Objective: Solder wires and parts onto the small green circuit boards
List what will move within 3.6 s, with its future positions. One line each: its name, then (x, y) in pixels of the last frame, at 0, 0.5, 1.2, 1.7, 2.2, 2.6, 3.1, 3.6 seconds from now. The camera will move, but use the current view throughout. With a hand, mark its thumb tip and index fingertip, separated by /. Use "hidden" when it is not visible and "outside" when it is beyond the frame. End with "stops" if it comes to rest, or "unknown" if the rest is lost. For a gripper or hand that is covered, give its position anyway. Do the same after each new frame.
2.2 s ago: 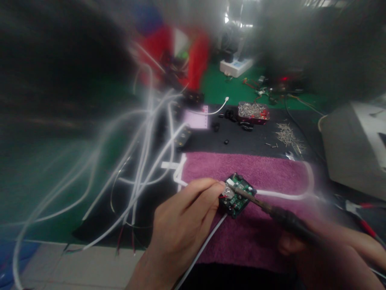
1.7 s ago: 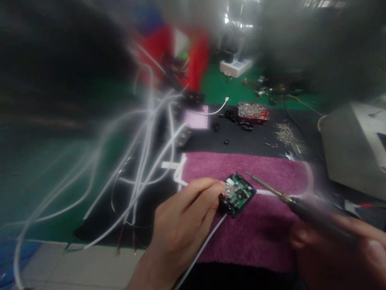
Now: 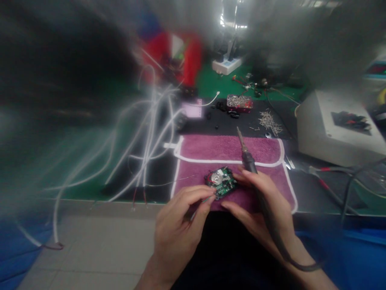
green circuit board in black housing with white cable: (222, 182) (221, 191) stops
black soldering iron: (256, 180) (248, 181) stops
left hand: (206, 198)/(212, 195) (206, 209)/(208, 204) (204, 211)/(214, 207) (206, 212)/(209, 206) (206, 210)/(218, 205) (208, 205)/(218, 198) (210, 203)/(220, 200) (209, 197)/(216, 200)
right hand: (229, 204)/(245, 174) (224, 209)/(236, 179) stops

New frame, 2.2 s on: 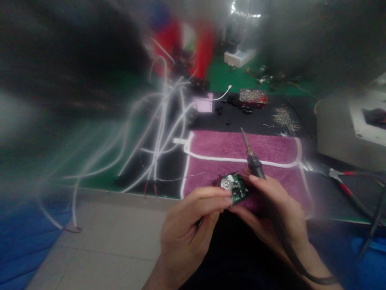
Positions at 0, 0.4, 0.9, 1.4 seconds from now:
left hand: (217, 207)/(231, 204) (219, 203)/(231, 196) (222, 201)/(233, 199) (221, 195)/(229, 199)

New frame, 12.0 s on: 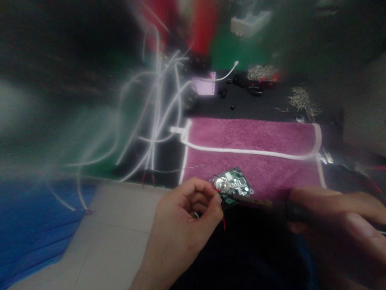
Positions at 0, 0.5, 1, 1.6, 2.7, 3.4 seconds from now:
black soldering iron: hidden hidden (309, 167) (265, 175) stops
left hand: (219, 199)/(216, 201) (219, 199)/(216, 203) (219, 198)/(217, 201) (214, 187)/(214, 192) (217, 196)/(221, 200) (209, 199)/(215, 191)

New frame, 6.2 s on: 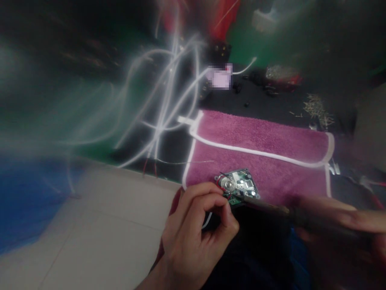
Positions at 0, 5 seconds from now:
green circuit board in black housing with white cable: (238, 187) (215, 139)
left hand: (218, 205)/(224, 205) (217, 143)/(215, 124)
right hand: (330, 237)/(311, 206) (277, 102)/(280, 95)

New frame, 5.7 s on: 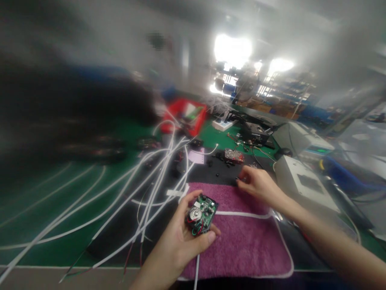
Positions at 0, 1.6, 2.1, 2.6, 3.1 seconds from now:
green circuit board in black housing with white cable: (201, 215) (208, 221) (198, 219) (201, 219) (206, 227)
left hand: (216, 229)/(202, 194) (218, 232)/(206, 199) (207, 217)/(199, 197) (210, 220)/(202, 196) (218, 239)/(207, 198)
right hand: (237, 182)/(242, 181) (221, 232)/(217, 226) (269, 182)/(266, 180) (263, 175)/(266, 171) (256, 202)/(257, 200)

